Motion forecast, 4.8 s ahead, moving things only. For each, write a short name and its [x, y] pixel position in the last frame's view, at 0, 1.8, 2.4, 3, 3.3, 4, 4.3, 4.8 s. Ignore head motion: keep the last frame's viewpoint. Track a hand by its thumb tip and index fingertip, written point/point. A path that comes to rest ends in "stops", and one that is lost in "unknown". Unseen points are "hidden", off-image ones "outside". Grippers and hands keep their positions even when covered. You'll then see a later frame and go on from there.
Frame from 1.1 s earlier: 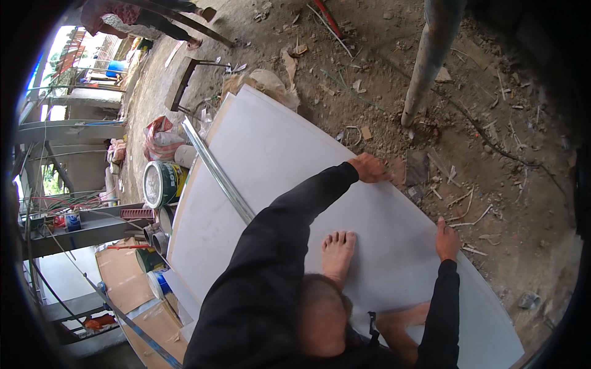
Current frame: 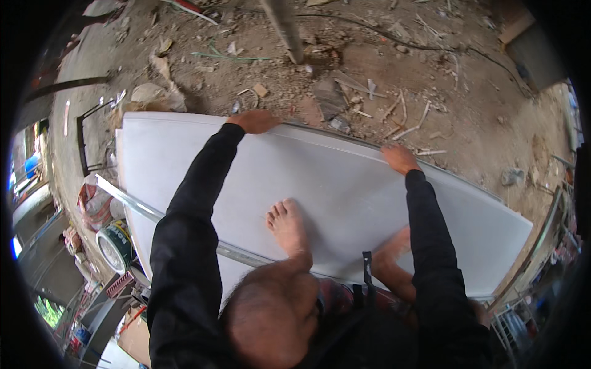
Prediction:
orange and black utility knife: hidden hidden [523, 276] [523, 276] [523, 276] [523, 276] [522, 272] [538, 247]
left hand: [271, 124]/[280, 120] [280, 142]/[283, 130] [372, 134]/[370, 122] [511, 213]/[514, 204] [505, 218]/[509, 209] [523, 204]/[522, 196] [513, 229]/[506, 216] [516, 220]/[513, 207]
right hand: [385, 152]/[387, 152] [394, 176]/[402, 165] [478, 225]/[478, 227] [462, 281]/[466, 286] [458, 284]/[461, 290] [509, 284]/[511, 286] [518, 273]/[520, 274] [533, 246]/[534, 244]

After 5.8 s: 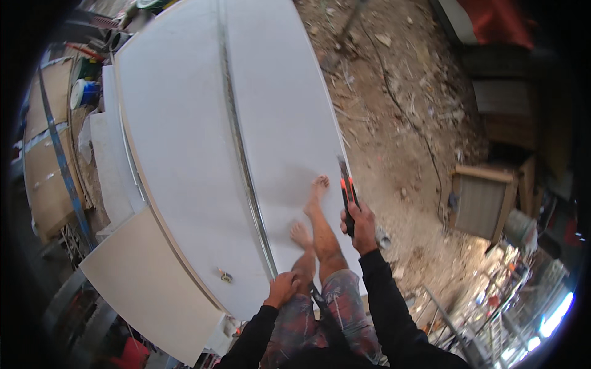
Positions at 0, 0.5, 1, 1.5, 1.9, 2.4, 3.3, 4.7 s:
orange and black utility knife: [348, 196] [336, 80] [301, 1] outside outside outside outside outside
left hand: [301, 280]/[297, 271] [254, 189]/[248, 179] [214, 70]/[215, 74] outside outside outside outside outside
right hand: [352, 202]/[349, 208] [350, 85]/[344, 98] [306, 9]/[307, 14] outside outside outside outside outside

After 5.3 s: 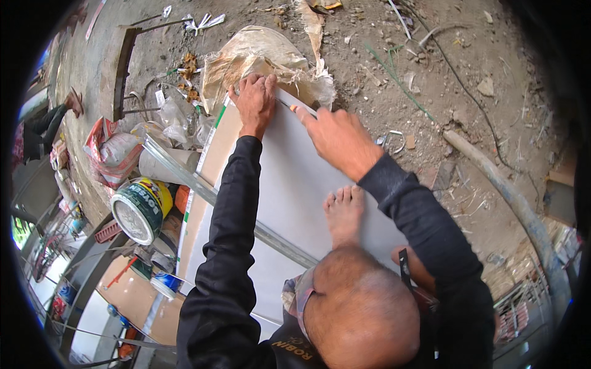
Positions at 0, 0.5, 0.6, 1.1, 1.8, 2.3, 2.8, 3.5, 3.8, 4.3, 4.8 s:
orange and black utility knife: [295, 110] [298, 112] [296, 99] [309, 113] [316, 119] [354, 144] [339, 126] [335, 134] [333, 134] [351, 146] [357, 165]
left hand: [272, 79]/[267, 80] [276, 78]/[271, 81] [279, 71]/[274, 74] [274, 75]/[270, 79] [273, 76]/[268, 79] [273, 74]/[265, 78] [281, 83]/[275, 80] [278, 76]/[266, 75] [280, 76]/[268, 73] [281, 72]/[270, 71] [260, 90]/[260, 79]
right hand: [311, 123]/[313, 117] [316, 125]/[312, 115] [315, 116]/[309, 103] [334, 133]/[314, 111] [339, 142]/[322, 117] [376, 171]/[363, 143] [366, 151]/[349, 124] [363, 160]/[343, 133] [352, 154]/[336, 128] [368, 171]/[355, 143] [384, 183]/[358, 163]

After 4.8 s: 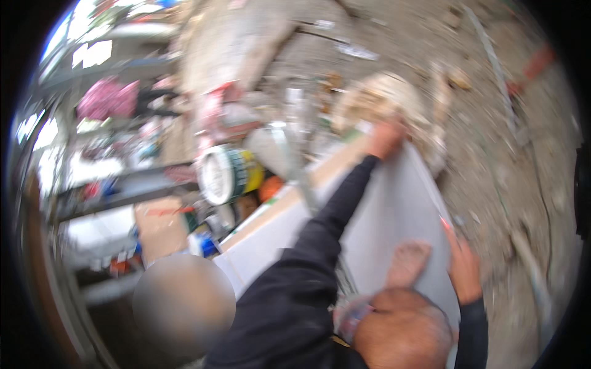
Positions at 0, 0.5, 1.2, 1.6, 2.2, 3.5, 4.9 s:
orange and black utility knife: [447, 228] [462, 258] [464, 240] [460, 237] [463, 254] [467, 286] [473, 299]
left hand: [399, 134]/[402, 125] [413, 127]/[405, 123] [450, 182]/[440, 174] [446, 192]/[437, 183] [449, 191]/[439, 183] [451, 199]/[440, 190] [450, 238]/[461, 227]
right hand: [458, 253]/[449, 225] [467, 292]/[469, 266] [467, 269]/[468, 243] [465, 265]/[463, 241] [467, 281]/[466, 256] [467, 311]/[469, 289] [476, 317]/[475, 303]

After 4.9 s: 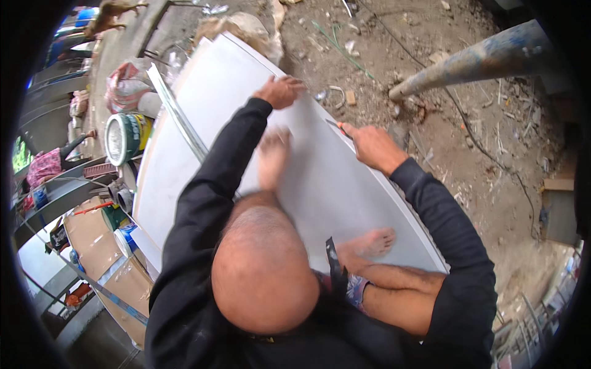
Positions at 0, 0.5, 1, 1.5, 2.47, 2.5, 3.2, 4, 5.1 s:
orange and black utility knife: [342, 127] [334, 120] [334, 118] [336, 123] [352, 151] [351, 151] [366, 163] [387, 188] [389, 188]
left hand: [297, 100]/[306, 89] [320, 93]/[306, 91] [324, 91]/[310, 91] [323, 91]/[316, 92] [314, 89]/[298, 90] [313, 89]/[297, 90] [316, 84]/[303, 87] [315, 82]/[299, 83] [347, 150]/[356, 134]
right hand: [363, 149]/[348, 132] [351, 139]/[343, 118] [350, 135]/[340, 115] [354, 137]/[341, 121] [365, 171]/[355, 148] [366, 173]/[355, 150] [383, 188]/[371, 162] [400, 212]/[391, 188] [398, 204]/[390, 186]

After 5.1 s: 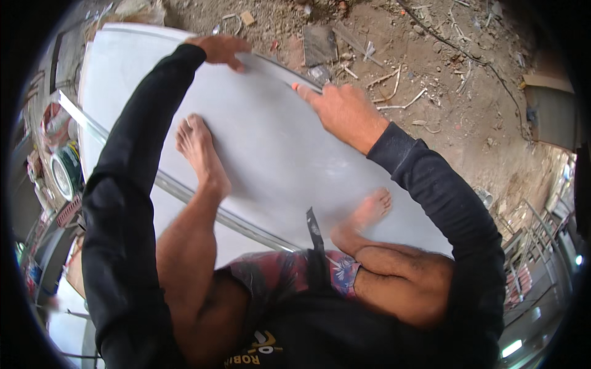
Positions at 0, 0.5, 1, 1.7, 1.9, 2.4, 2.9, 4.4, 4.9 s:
orange and black utility knife: [299, 88] [305, 89] [314, 94] [358, 128] [353, 120] [370, 133] [375, 141] [412, 159] [391, 150]
left hand: [240, 69]/[250, 49] [263, 62]/[258, 56] [263, 48]/[253, 55] [250, 52]/[250, 51] [254, 48]/[247, 51] [272, 54]/[264, 56] [319, 94]/[303, 85] [339, 97]/[317, 99] [339, 93]/[318, 98]
right hand: [321, 104]/[301, 86] [333, 106]/[306, 87] [341, 107]/[314, 89] [379, 148]/[363, 130] [376, 139]/[353, 118] [387, 152]/[373, 130] [389, 156]/[377, 138] [426, 184]/[417, 162] [409, 170]/[395, 152]

